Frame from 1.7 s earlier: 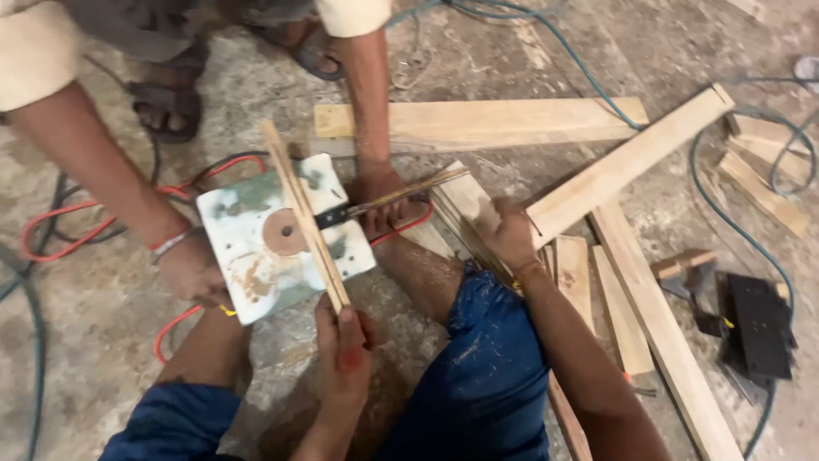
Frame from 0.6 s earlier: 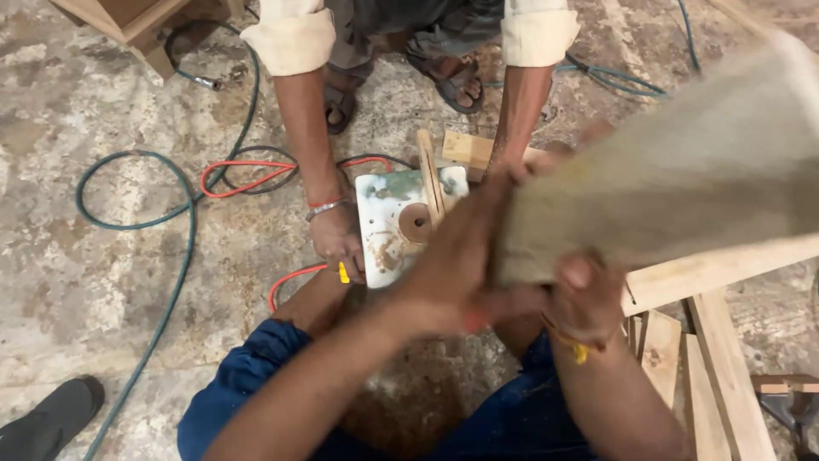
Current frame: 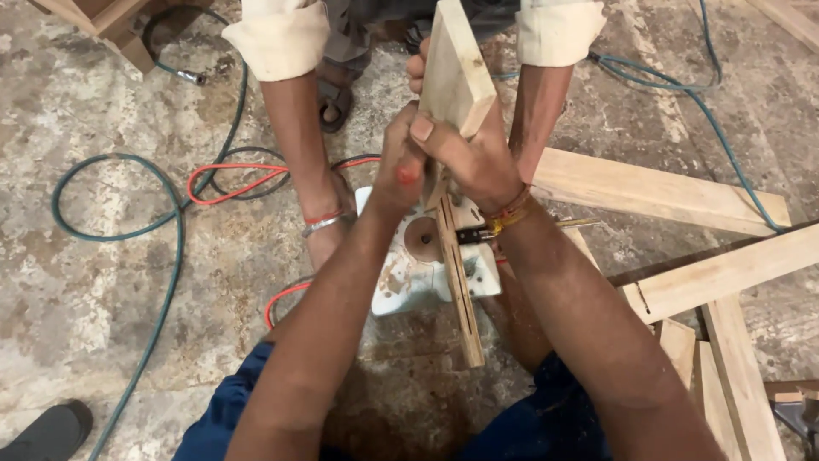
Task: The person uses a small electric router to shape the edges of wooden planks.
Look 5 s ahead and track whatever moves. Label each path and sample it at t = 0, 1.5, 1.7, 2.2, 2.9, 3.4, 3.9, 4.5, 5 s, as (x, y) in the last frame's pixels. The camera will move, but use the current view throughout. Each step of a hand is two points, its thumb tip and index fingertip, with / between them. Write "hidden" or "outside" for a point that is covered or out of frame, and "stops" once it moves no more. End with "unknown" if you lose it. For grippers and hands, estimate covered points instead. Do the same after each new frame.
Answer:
short pale wooden plank: (452, 87) (463, 99) (462, 103) (467, 112) (468, 114) (468, 117) (468, 123) (474, 124) (478, 128)
left hand: (426, 138)/(441, 133) (417, 113)/(457, 111) (415, 119)/(457, 106) (420, 121)/(461, 122) (423, 130)/(459, 126) (420, 128)/(458, 121) (421, 132)/(461, 108) (422, 132)/(462, 133) (426, 135)/(462, 139)
right hand: (421, 127)/(436, 52) (422, 123)/(437, 70) (420, 128)/(436, 77) (426, 136)/(438, 85) (432, 146)/(445, 91) (432, 158)/(438, 111) (433, 161)/(441, 113) (436, 157)/(489, 72) (439, 167)/(454, 106)

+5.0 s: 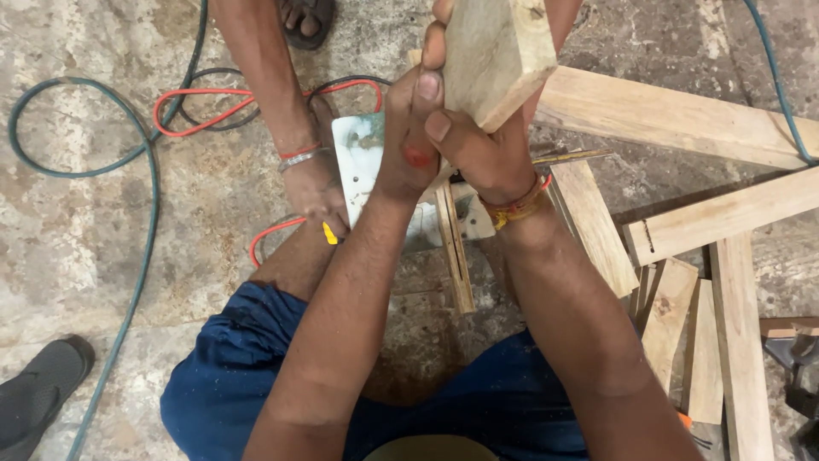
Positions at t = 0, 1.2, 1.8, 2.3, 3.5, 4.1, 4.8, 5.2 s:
short pale wooden plank: (491, 67) (433, 87) (468, 96) (499, 103) (678, 291) (640, 253) (586, 273) (633, 258)
left hand: (423, 77)/(471, 79) (452, 95)/(471, 66) (402, 107)/(447, 72) (424, 123)/(464, 98) (507, 333)/(490, 271) (423, 274)/(450, 255) (447, 261)/(484, 231) (459, 319)/(495, 316)
right hand: (440, 119)/(462, 35) (423, 126)/(423, 30) (418, 154)/(438, 76) (431, 176)/(458, 66) outside/(725, 204) (758, 292)/(783, 172) (667, 289)/(663, 211) (718, 283)/(712, 227)

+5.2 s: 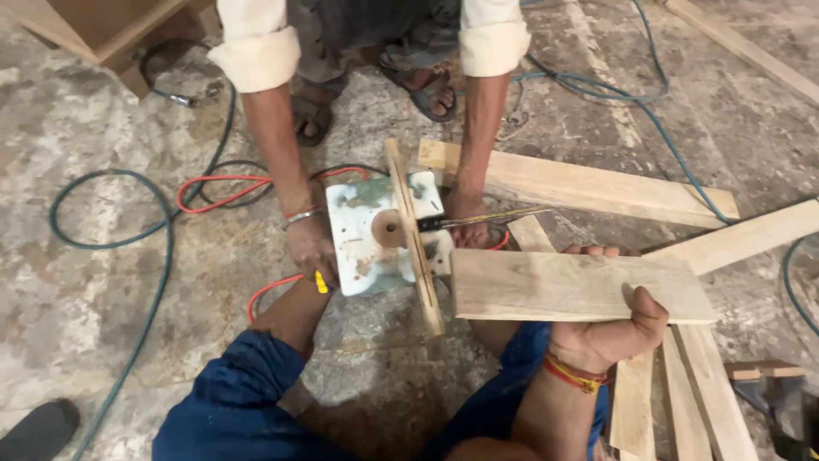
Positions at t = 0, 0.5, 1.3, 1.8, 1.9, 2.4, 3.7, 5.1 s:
short pale wooden plank: (578, 287) (598, 330) (538, 174) (435, 80) (439, 87) (423, 168) (435, 211) hidden
left hand: (437, 344)/(467, 338) (426, 330)/(446, 326) (374, 319)/(392, 286) (380, 108)/(398, 89) (388, 112)/(408, 90) (253, 241)/(290, 191) (310, 333)/(318, 291) (415, 213)/(402, 194)
right hand: (644, 299)/(632, 256) (643, 354)/(658, 282) (528, 181)/(597, 99) (406, 126)/(420, 50) (405, 128)/(418, 56) (400, 180)/(411, 125) (447, 223)/(418, 182) unknown

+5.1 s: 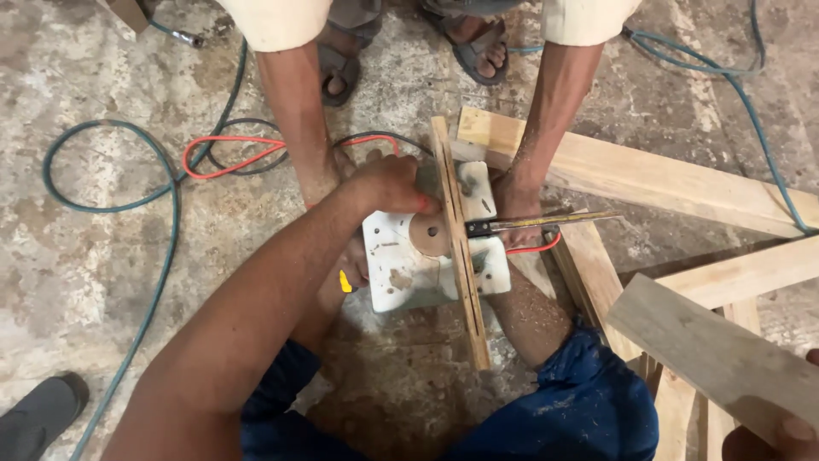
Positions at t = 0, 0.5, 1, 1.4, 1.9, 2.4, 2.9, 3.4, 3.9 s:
short pale wooden plank: hidden hidden hidden (576, 140) (490, 79) (456, 82) (439, 92) (453, 95) (455, 103)
left hand: (434, 213)/(419, 185) (424, 199)/(397, 172) (380, 81)/(357, 70) (470, 189)/(476, 112) (441, 115)/(452, 114) (437, 137)/(461, 95) (427, 118)/(441, 99) (420, 121)/(445, 92) (417, 120)/(446, 97)

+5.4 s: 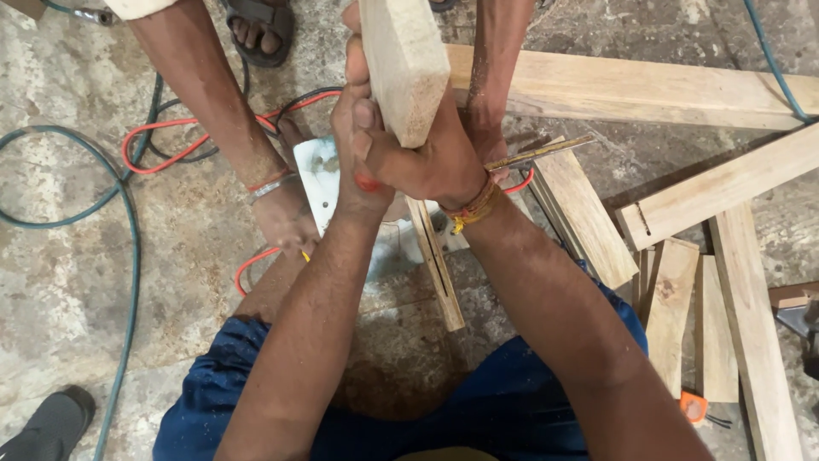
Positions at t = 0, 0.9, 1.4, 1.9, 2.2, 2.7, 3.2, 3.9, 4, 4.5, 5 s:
short pale wooden plank: (402, 70) (416, 79) (428, 83) (427, 88) (428, 89) (427, 91) (426, 92) (425, 92) (427, 92) stops
left hand: (358, 108)/(383, 32) (366, 115)/(394, 45) (391, 97)/(403, 47) (382, 124)/(406, 51) (381, 127)/(411, 57) (374, 128)/(409, 63) (375, 125)/(407, 60) (388, 126)/(410, 67) (387, 126)/(409, 67) (373, 131)/(413, 76) (375, 133)/(408, 72)
right hand: (367, 141)/(375, 62) (381, 149)/(389, 77) (388, 152)/(402, 76) (385, 154)/(394, 106) (387, 156)/(392, 104) (385, 158)/(388, 111) (382, 156)/(388, 113) (383, 158)/(384, 115) (384, 158)/(385, 115) stops

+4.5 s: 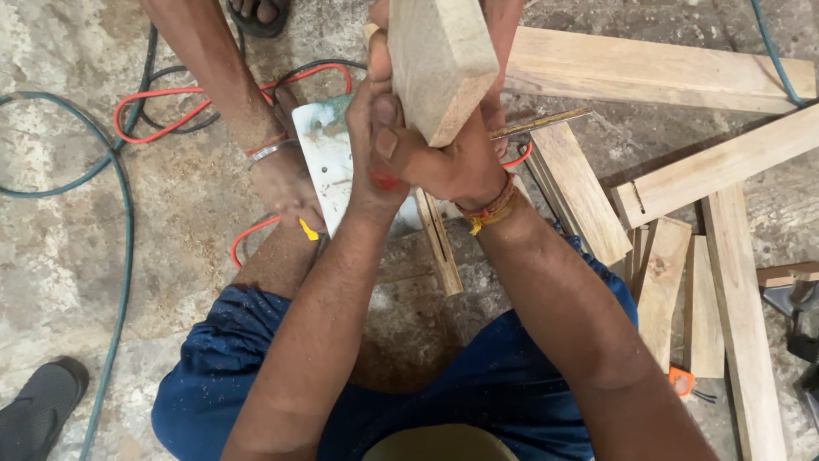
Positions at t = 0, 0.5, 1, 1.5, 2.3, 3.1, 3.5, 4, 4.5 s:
short pale wooden plank: (438, 70) (439, 73) (427, 72) (426, 73) (428, 79) (431, 84) (429, 87) (431, 87) (435, 91)
left hand: (379, 107)/(419, 53) (381, 109)/(415, 48) (400, 100)/(415, 40) (408, 111)/(414, 43) (383, 119)/(408, 41) (382, 120)/(420, 57) (387, 119)/(411, 52) (395, 124)/(419, 59) (399, 128)/(418, 61)
right hand: (391, 142)/(394, 95) (391, 139)/(396, 94) (395, 136)/(409, 66) (397, 140)/(413, 60) (392, 139)/(401, 66) (398, 150)/(401, 82) (395, 154)/(401, 88) (395, 156)/(399, 98) (397, 165)/(401, 118)

